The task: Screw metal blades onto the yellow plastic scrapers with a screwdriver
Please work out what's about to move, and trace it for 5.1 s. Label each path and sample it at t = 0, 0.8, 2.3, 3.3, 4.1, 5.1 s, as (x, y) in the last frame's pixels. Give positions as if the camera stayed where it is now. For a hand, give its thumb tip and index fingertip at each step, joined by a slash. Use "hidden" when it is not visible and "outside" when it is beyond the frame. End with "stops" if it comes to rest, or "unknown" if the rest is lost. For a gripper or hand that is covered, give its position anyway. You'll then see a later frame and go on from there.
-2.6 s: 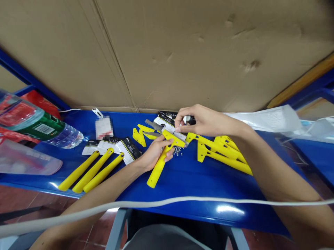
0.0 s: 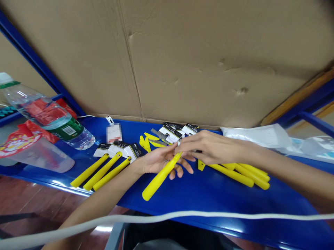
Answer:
yellow plastic scraper with metal blade: (167, 171) (175, 161) (172, 155) (162, 145) (163, 148) (166, 151)
black and yellow screwdriver: (192, 149) (190, 131) (201, 129) (183, 146) (196, 129) (197, 132)
left hand: (181, 143)/(191, 161) (184, 151)/(183, 137) (181, 142)/(177, 135) (168, 130)/(165, 128) (170, 133)/(171, 129) (173, 138)/(172, 135)
right hand: (185, 153)/(174, 158) (186, 142)/(183, 143) (184, 135)/(187, 136) (183, 154)/(180, 155) (180, 132)/(182, 132) (179, 134)/(182, 136)

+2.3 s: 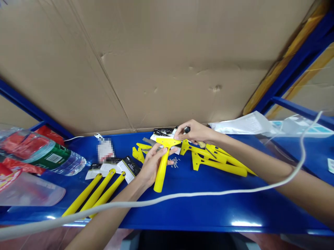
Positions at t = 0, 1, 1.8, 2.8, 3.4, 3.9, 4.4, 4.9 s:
yellow plastic scraper with metal blade: (164, 162) (152, 155) (155, 157) (159, 159) (161, 161) stops
black and yellow screwdriver: (187, 131) (175, 150) (182, 132) (185, 135) stops
left hand: (170, 148)/(166, 141) (155, 139)/(153, 136) (159, 141)/(160, 136) (163, 145)/(162, 141) (166, 146)/(164, 142) (167, 147)/(167, 144) stops
right hand: (172, 140)/(176, 140) (177, 158)/(175, 160) (168, 138)/(170, 138) (168, 139)/(172, 141) (169, 140)/(172, 141) (171, 142)/(176, 143) stops

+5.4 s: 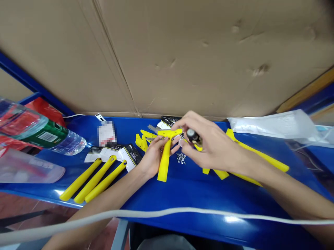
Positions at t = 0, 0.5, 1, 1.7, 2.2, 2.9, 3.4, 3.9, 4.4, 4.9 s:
yellow plastic scraper with metal blade: (166, 153) (165, 155) (164, 155) (168, 156) (169, 157) (169, 157) (169, 158) stops
black and yellow screwdriver: (195, 138) (180, 131) (177, 133) (212, 107) (212, 108) (208, 109) (205, 112) (205, 112) (202, 117) (197, 116)
left hand: (171, 137)/(167, 136) (168, 136)/(167, 133) (169, 136)/(167, 132) (174, 140)/(168, 138) (176, 140)/(171, 138) (175, 141)/(171, 138) (176, 141)/(172, 137) (178, 142)/(173, 138) stops
right hand: (183, 143)/(175, 135) (165, 145)/(178, 128) (165, 144)/(173, 131) (203, 108)/(228, 96) (200, 110)/(216, 96) (196, 115)/(205, 97) (195, 115)/(204, 103) (192, 116)/(204, 104) (191, 127)/(193, 116) (193, 129)/(183, 104)

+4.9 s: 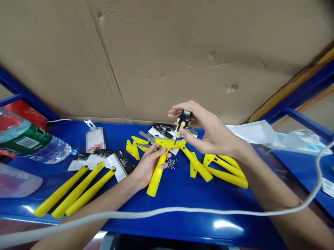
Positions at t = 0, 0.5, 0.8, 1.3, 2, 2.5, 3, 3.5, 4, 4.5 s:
black and yellow screwdriver: (182, 123) (182, 124) (184, 123) (184, 125) (186, 127) (188, 128) (185, 127) (185, 127) (183, 126) (182, 128)
right hand: (179, 134)/(171, 112) (179, 132)/(170, 109) (179, 132)/(170, 110) (177, 137)/(173, 117) (181, 135)/(172, 116) (178, 137)/(175, 121) (180, 135)/(174, 121) (178, 138)/(176, 121) (177, 138)/(175, 123) (179, 136)/(176, 125)

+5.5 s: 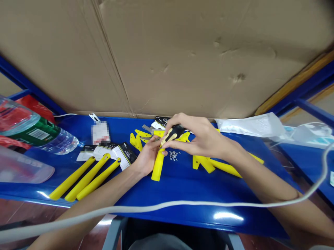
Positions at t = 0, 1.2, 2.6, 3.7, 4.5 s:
yellow plastic scraper with metal blade: (160, 156) (162, 156) (165, 158) stops
black and yellow screwdriver: (173, 135) (186, 122) (188, 118) (185, 121) (182, 122)
left hand: (165, 139)/(161, 137) (169, 141)/(164, 138) (174, 144)/(168, 140) (175, 144)/(168, 141) (175, 147)/(169, 142)
right hand: (166, 148)/(168, 134) (178, 136)/(182, 120) (179, 129)/(183, 116) (178, 131)/(179, 120) (179, 133)/(168, 118)

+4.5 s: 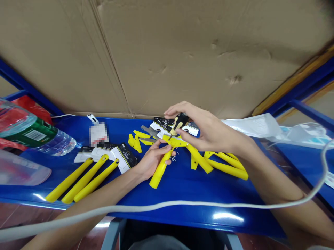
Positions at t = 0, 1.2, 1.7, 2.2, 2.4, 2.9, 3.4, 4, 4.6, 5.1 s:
black and yellow screwdriver: (180, 123) (171, 124) (180, 128) (180, 128) (179, 126) (180, 126) (179, 125) (180, 125) (179, 125) (177, 128)
right hand: (177, 133)/(166, 119) (167, 132)/(164, 126) (170, 134)/(174, 128) (174, 136)/(169, 130) (173, 134)/(171, 128) (175, 134)/(176, 129) (173, 136)/(171, 118) (174, 134)/(174, 127) (172, 136)/(173, 125) (174, 136)/(171, 128)

